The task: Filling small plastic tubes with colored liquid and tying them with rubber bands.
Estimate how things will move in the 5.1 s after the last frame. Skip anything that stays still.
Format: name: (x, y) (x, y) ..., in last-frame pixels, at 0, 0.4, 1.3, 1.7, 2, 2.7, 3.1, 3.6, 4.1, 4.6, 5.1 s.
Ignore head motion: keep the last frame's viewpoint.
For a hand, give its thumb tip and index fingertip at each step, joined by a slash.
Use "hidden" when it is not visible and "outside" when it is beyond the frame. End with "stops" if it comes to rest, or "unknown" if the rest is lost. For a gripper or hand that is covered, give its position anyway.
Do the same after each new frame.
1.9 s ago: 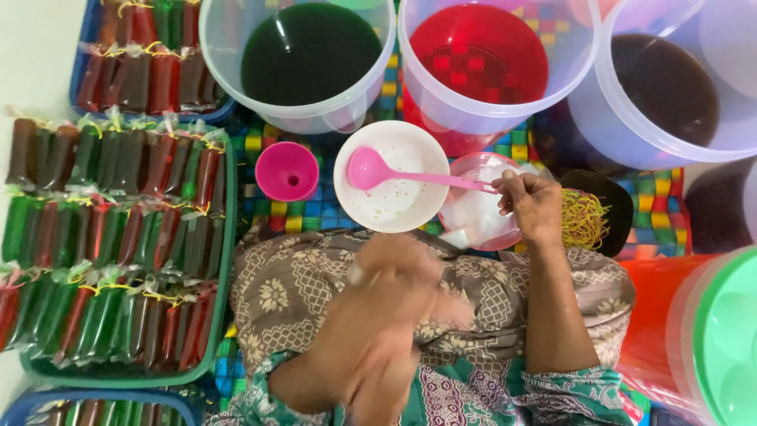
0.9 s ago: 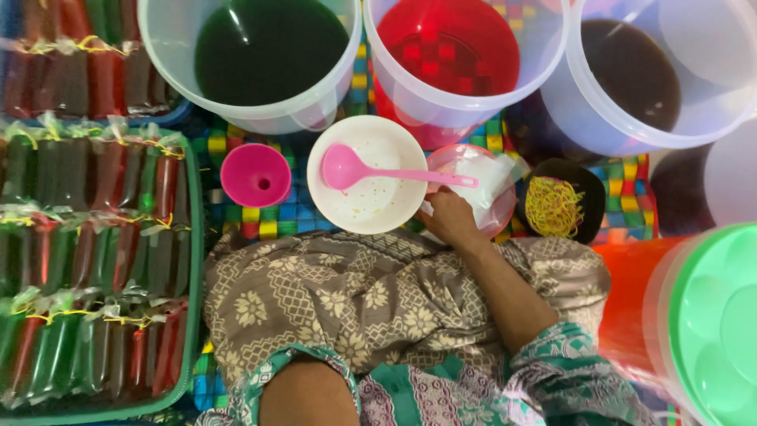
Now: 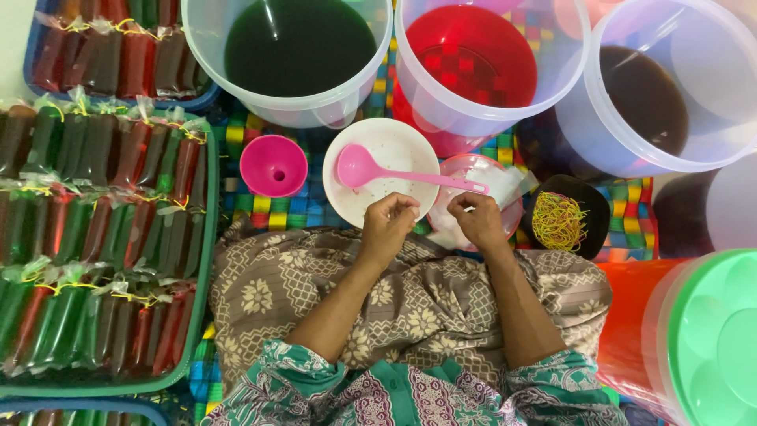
small clear plastic tube bag: (447, 213) (449, 220) (437, 215) (435, 214) (436, 214) (428, 216) (425, 217) (421, 218) (420, 220) (411, 234) (413, 231)
left hand: (415, 213)/(418, 208) (441, 221)/(452, 191) (434, 211)/(435, 211) (427, 208)/(426, 206) (433, 215)/(426, 206) (423, 211)/(421, 204) (422, 209)/(418, 205) (421, 213)/(421, 195) (426, 216)/(425, 209) stops
right hand: (453, 208)/(451, 207) (462, 218)/(458, 220) (446, 207)/(444, 203) (444, 207)/(442, 203) (443, 205)/(440, 201) (440, 203)/(445, 185) (429, 210)/(428, 197) (431, 209)/(427, 209) (430, 211)/(426, 209) (433, 208)/(430, 208) (429, 215)/(429, 210)

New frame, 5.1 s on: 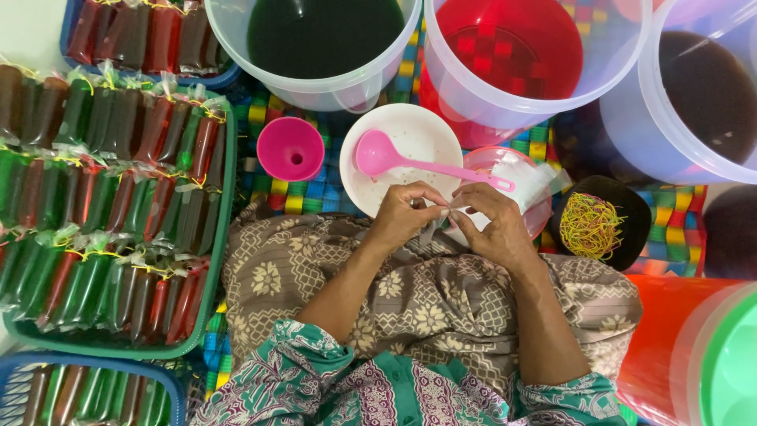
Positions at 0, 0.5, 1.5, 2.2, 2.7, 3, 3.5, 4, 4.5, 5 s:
pink plastic funnel: (290, 148) (290, 148) (280, 149) (284, 137) (291, 140) (286, 148) (298, 153) (325, 150) (343, 145) (390, 115)
small clear plastic tube bag: (433, 225) (408, 218) (265, 195) (287, 185) (293, 194) (294, 198) (302, 209) (316, 207) (330, 206) (396, 189)
left hand: (446, 212)/(445, 202) (408, 203)/(406, 194) (260, 196)/(254, 191) (286, 187)/(279, 179) (298, 183)/(291, 175) (304, 182)/(297, 175) (318, 189)/(305, 175) (334, 191)/(324, 169) (352, 184)/(339, 168) (402, 164)/(391, 146)
right hand: (451, 210)/(451, 205) (435, 205)/(437, 184) (314, 177)/(306, 163) (341, 167)/(341, 159) (343, 170)/(344, 160) (336, 176)/(336, 164) (345, 179)/(345, 168) (352, 181)/(354, 169) (373, 177)/(375, 165) (408, 179)/(422, 145)

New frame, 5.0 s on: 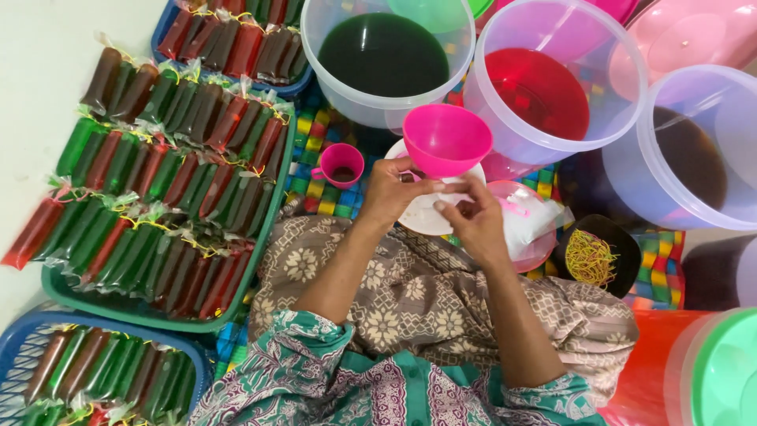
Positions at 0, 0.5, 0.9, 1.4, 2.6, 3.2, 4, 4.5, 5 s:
pink plastic ladle: (461, 187) (461, 187) (461, 187) (461, 187) (461, 187) (461, 190) (491, 189) (589, 190) (562, 176)
pink plastic funnel: (446, 142) (440, 146) (456, 167) (457, 170) (446, 166) (419, 151) (424, 156) (430, 161) (438, 164)
small clear plastic tube bag: (433, 211) (432, 224) (425, 228) (423, 228) (424, 232) hidden hidden hidden hidden
left hand: (443, 188)/(434, 171) (447, 188)/(437, 173) (448, 205)/(439, 194) (448, 207)/(439, 196) (438, 203)/(431, 192) (423, 184)/(411, 172) (425, 187)/(414, 174) (426, 192)/(421, 175) (430, 196)/(426, 181)
right hand: (444, 203)/(459, 175) (447, 216)/(455, 203) (460, 192)/(475, 169) (461, 188)/(476, 190) (500, 196)/(520, 181) (511, 192)/(509, 193) (533, 196)/(525, 193) (666, 210)/(651, 203) (642, 199)/(629, 189)

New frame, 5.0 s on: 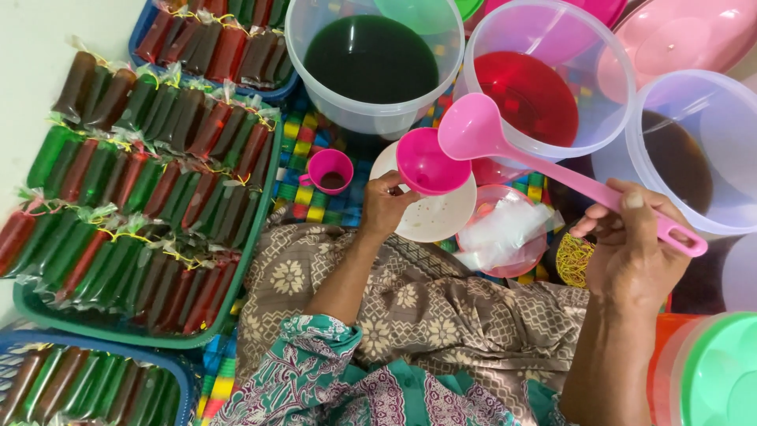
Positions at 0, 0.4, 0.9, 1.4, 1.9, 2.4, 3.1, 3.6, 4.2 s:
pink plastic ladle: (558, 173) (533, 114) (487, 62) (668, 80) outside outside outside outside outside
pink plastic funnel: (433, 162) (419, 151) (421, 150) (485, 157) (628, 190) (643, 188) (644, 184) stops
left hand: (425, 194)/(420, 179) (415, 183)/(410, 170) (418, 177)/(410, 165) (473, 188)/(470, 172) (594, 213)/(598, 199) (609, 212)/(613, 197) stops
right hand: (637, 195)/(624, 185) (610, 132)/(594, 122) (539, 77)/(532, 66) (756, 121)/(731, 102) outside outside outside outside outside

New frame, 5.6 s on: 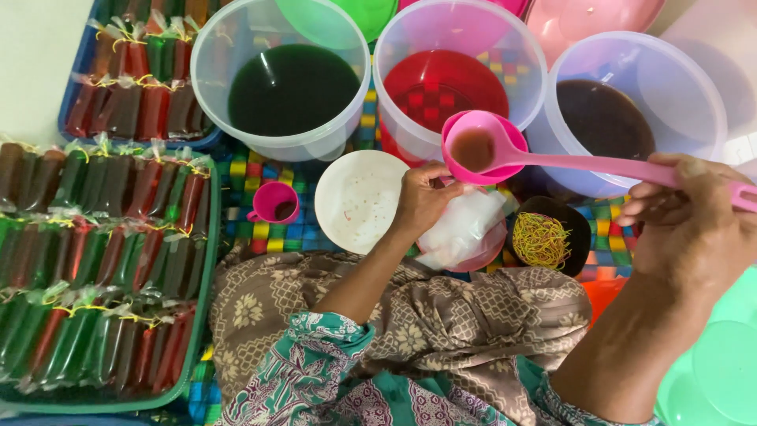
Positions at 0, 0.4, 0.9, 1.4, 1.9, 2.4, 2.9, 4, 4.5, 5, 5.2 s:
pink plastic ladle: (591, 163) (475, 185) (411, 186) (406, 193) (403, 197) (403, 197) (404, 199) (405, 206) stops
pink plastic funnel: (483, 150) (392, 169) (354, 170) (359, 172) (356, 171) stops
left hand: (468, 190)/(465, 175) (387, 206)/(384, 188) (350, 208)/(346, 199) (357, 210)/(353, 196) (355, 207)/(351, 193) stops
right hand: (696, 172)/(672, 162) (543, 177)/(529, 175) (461, 185)/(451, 179) (449, 194)/(441, 185) (445, 202)/(439, 190) (446, 206)/(441, 192) (447, 211)/(443, 194) (447, 224)/(443, 205) (440, 232)/(437, 211) stops

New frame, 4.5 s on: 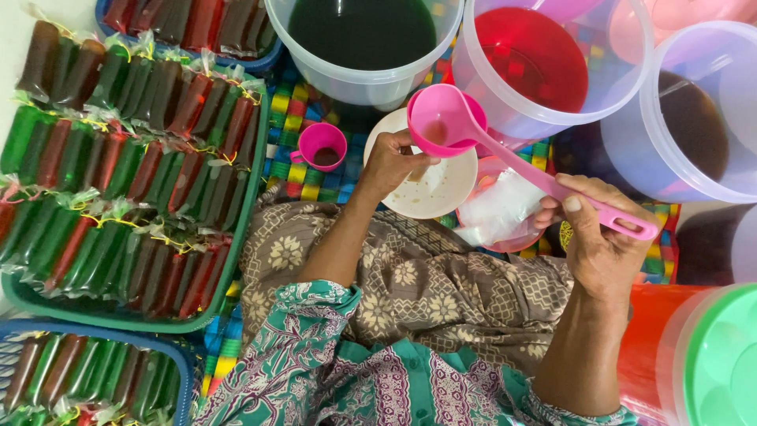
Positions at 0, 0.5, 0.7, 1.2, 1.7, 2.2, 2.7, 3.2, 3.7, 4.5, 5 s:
pink plastic ladle: (525, 169) (524, 172) (524, 172) (522, 172) (514, 175) (513, 175) (517, 174) (547, 165) (623, 158) (584, 158) (489, 161)
pink plastic funnel: (445, 125) (445, 125) (445, 125) (443, 125) (442, 124) (442, 124) (444, 124) (453, 133) (483, 124) (465, 106) (428, 107)
small clear plastic tube bag: (419, 175) (419, 174) (419, 174) (417, 174) (418, 175) (419, 175) (419, 174) (420, 179) (442, 173) (438, 161) (407, 159)
left hand: (435, 164)/(435, 144) (435, 163)/(434, 144) (434, 163)/(435, 145) (434, 164)/(434, 146) (435, 163)/(434, 145) (435, 164)/(435, 146) (434, 165)/(436, 146) (439, 169)/(443, 148) (468, 162)/(471, 141) (452, 150)/(455, 129) (425, 145)/(420, 129)
right hand: (567, 201)/(570, 178) (564, 205)/(566, 183) (565, 203)/(567, 181) (562, 205)/(563, 183) (553, 216)/(556, 192) (553, 222)/(555, 199) (559, 218)/(561, 194) (616, 199)/(615, 180) (726, 199)/(711, 185) (646, 198)/(643, 182) (526, 180)/(523, 170)

